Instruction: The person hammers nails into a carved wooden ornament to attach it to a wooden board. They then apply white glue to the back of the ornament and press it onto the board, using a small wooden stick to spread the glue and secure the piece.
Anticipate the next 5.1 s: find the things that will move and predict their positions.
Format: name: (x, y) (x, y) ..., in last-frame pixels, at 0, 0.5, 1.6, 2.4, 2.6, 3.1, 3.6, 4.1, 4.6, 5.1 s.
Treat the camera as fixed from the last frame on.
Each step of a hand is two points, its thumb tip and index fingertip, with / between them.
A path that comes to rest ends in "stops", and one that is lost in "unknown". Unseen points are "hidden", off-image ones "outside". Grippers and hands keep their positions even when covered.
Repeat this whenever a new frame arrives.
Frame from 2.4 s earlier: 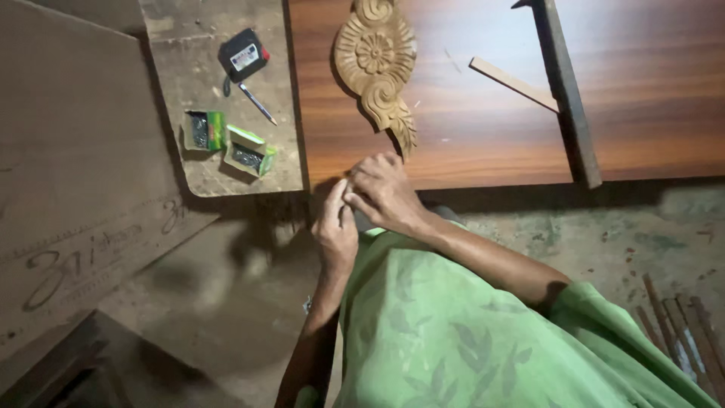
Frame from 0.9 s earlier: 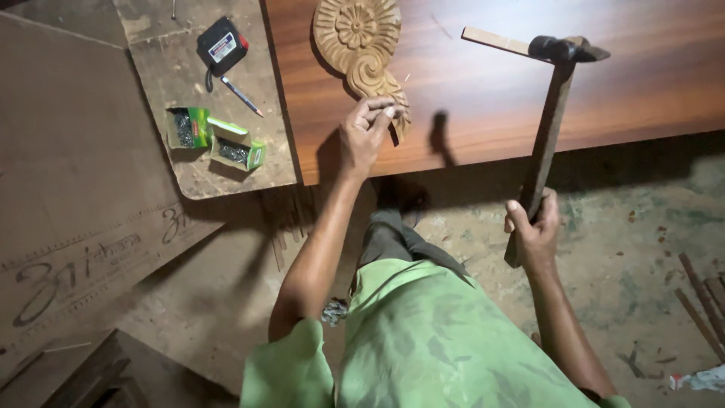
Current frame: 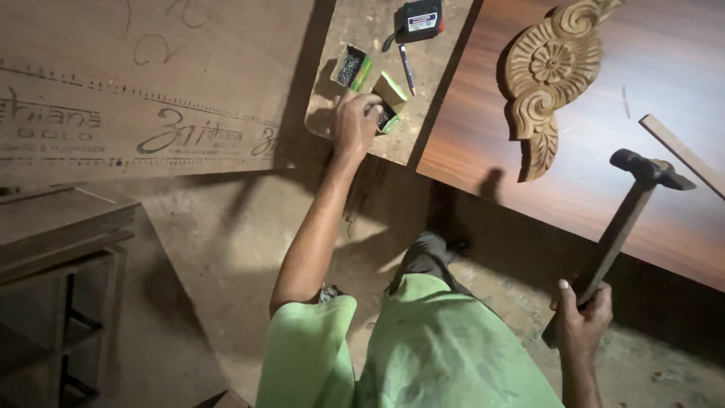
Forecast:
hammer with wooden handle: (614, 236) (598, 236) (599, 265) (606, 277) (615, 277) (637, 282) (628, 279) (634, 243) (624, 229) (617, 224)
left hand: (378, 106)/(378, 101) (384, 115)/(385, 109) (412, 155)/(423, 145) (544, 151)/(547, 149) stops
right hand: (563, 282)/(577, 284) (551, 282)/(564, 283) (543, 301)/(552, 302) (543, 309)/(552, 310) (545, 309)/(557, 310) (575, 305)/(584, 294) (572, 302)/(577, 294) (580, 278)/(619, 262) (580, 269)/(608, 247) (578, 265)/(604, 239)

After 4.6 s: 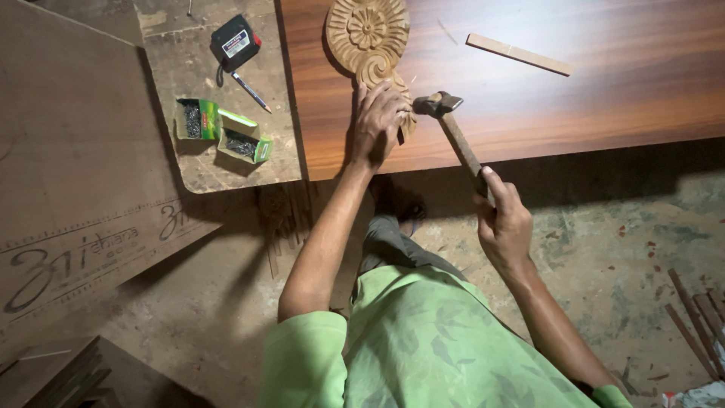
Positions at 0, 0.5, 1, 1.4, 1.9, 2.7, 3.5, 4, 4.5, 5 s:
hammer with wooden handle: (468, 156) (464, 153) (500, 138) (498, 137) (493, 137) (502, 141) stops
green nail box with open lid flap: (242, 141) (242, 141) (242, 141) (242, 141) (242, 141) (244, 135) (171, 19) (184, 29) stops
left hand: (401, 113)/(406, 107) (402, 110)/(407, 106) (403, 114)/(402, 106) (405, 112)/(403, 106) (396, 122)/(392, 116) (267, 146)/(211, 129) (190, 50)/(143, 9) (170, 31)/(163, 22) (186, 122)/(182, 109) (176, 118)/(178, 110)
right hand: (481, 196)/(488, 167) (480, 192)/(483, 161) (500, 153)/(505, 130) (498, 154)/(505, 128) (510, 135)/(506, 137) (497, 149)/(509, 135) (495, 151)/(505, 133) (493, 151)/(503, 132) (504, 162)/(506, 136) (505, 161)/(507, 136)

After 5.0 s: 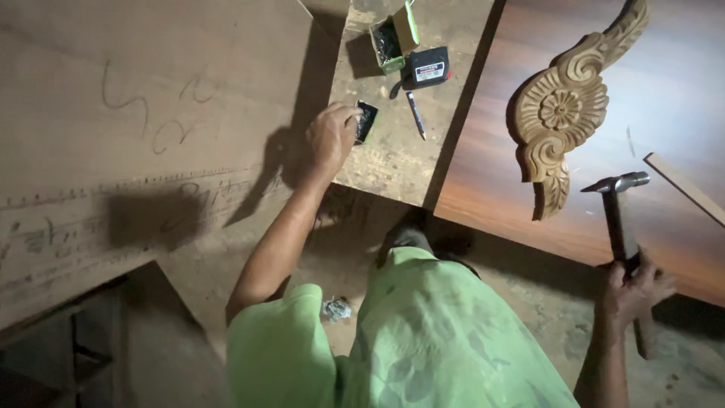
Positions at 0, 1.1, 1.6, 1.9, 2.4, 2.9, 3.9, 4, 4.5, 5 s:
hammer with wooden handle: (626, 255) (628, 334) (619, 333) (619, 328) (626, 324) (617, 299) (632, 308) (630, 305) (615, 293) (622, 292)
left hand: (354, 118)/(358, 112) (552, 201)/(558, 197) (556, 204)/(558, 199) (556, 203)/(558, 205) (554, 204)/(558, 205) (556, 208)/(562, 205) (575, 168)/(583, 161) (575, 170)/(572, 162) (574, 173)/(568, 165) (572, 178)/(566, 170)
right hand: (621, 274)/(637, 254) (598, 332)/(611, 323) (587, 336)/(598, 327) (586, 330)/(598, 320) (592, 331)/(605, 322) (589, 307)/(611, 288) (599, 322)/(629, 304) (598, 319)/(625, 302) (591, 303)/(607, 278) (599, 309)/(621, 291)

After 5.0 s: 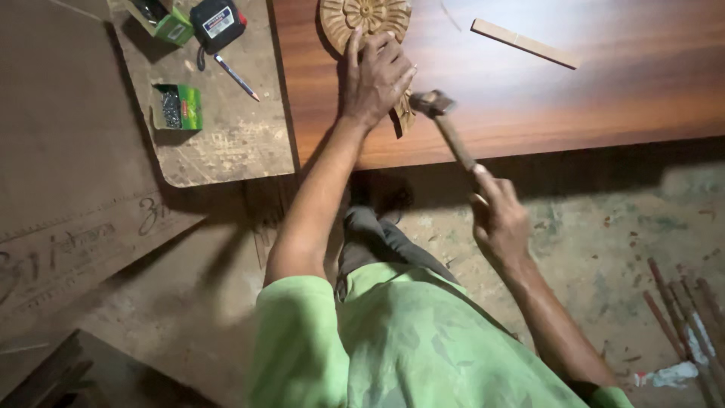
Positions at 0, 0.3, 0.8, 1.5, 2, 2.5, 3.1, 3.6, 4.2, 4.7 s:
hammer with wooden handle: (471, 168) (457, 165) (487, 144) (467, 68) (488, 48) (503, 7) (503, 7) (496, 42) (522, 2) outside
left hand: (417, 79)/(410, 74) (414, 68)/(407, 62) (416, 57)/(408, 47) (199, 118)/(157, 89) (225, 109)/(212, 89) (212, 93)/(207, 88) (191, 78)/(191, 71) outside outside outside
right hand: (477, 197)/(483, 168) (468, 191)/(468, 164) (495, 171)/(500, 137) (476, 98)/(483, 77) (483, 78)/(492, 49) (382, 44)/(372, 6) (411, 29)/outside (497, 83)/(515, 54) (505, 55)/(521, 41) outside

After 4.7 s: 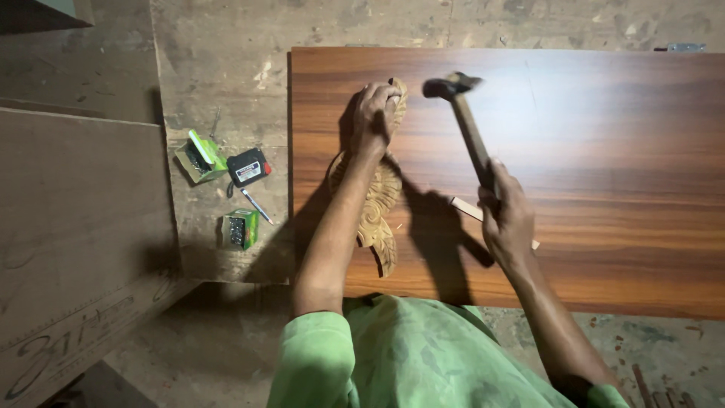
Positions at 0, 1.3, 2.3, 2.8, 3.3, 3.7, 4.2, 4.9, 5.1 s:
hammer with wooden handle: (480, 161) (481, 138) (530, 180) stops
left hand: (393, 99)/(395, 95) (382, 99)/(382, 66) (238, 237)/(227, 232) (236, 227)/(231, 224) (231, 235)/(226, 234) (269, 218)/(264, 220) (299, 215)/(296, 214) (334, 211)/(330, 209) (337, 211)/(332, 213)
right hand: (483, 189)/(495, 161) (490, 170)/(485, 166) (533, 199)/(546, 180) (531, 193)/(544, 174) stops

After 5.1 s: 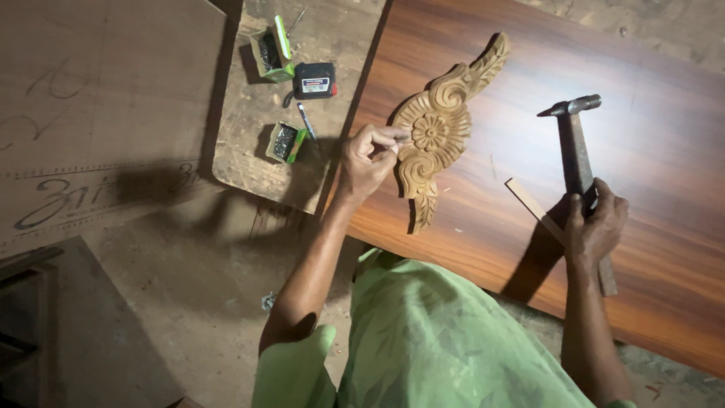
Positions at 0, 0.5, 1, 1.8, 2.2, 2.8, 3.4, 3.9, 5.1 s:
hammer with wooden handle: (583, 187) (574, 185) (562, 185) (511, 185) (528, 190) (522, 189) (512, 196) (518, 198) (511, 195)
left hand: (394, 148)/(391, 146) (416, 127)/(419, 118) (428, 130)/(426, 127) (433, 128)/(432, 121) (447, 132)/(447, 127) (446, 130)/(450, 131) (443, 131)/(448, 127) (445, 131)/(450, 129) (456, 165)/(438, 111)
right hand: (576, 201)/(599, 188) (563, 203)/(578, 191) (538, 217)/(556, 204) (513, 209)/(523, 184) (526, 219)/(542, 193) (521, 217)/(534, 193) (511, 218)/(521, 192) (515, 217)/(526, 193) (508, 214)/(514, 187)

